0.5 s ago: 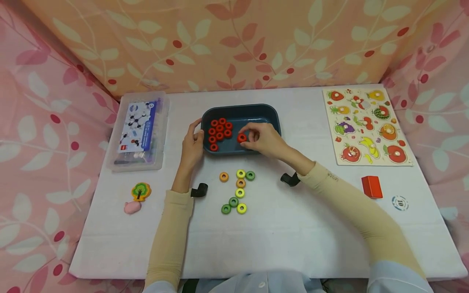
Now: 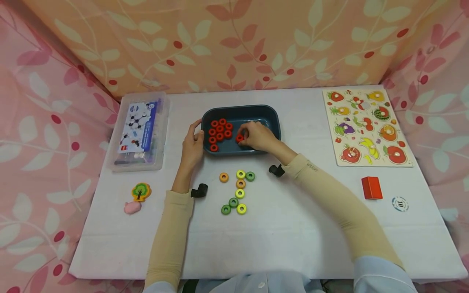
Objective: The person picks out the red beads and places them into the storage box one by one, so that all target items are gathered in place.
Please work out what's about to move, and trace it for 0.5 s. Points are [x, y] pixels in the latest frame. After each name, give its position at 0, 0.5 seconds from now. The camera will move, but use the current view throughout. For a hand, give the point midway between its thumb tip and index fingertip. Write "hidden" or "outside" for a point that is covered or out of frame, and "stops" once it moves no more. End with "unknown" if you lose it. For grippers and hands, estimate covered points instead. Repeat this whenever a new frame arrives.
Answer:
red ring bead: [240, 139] [224, 143]

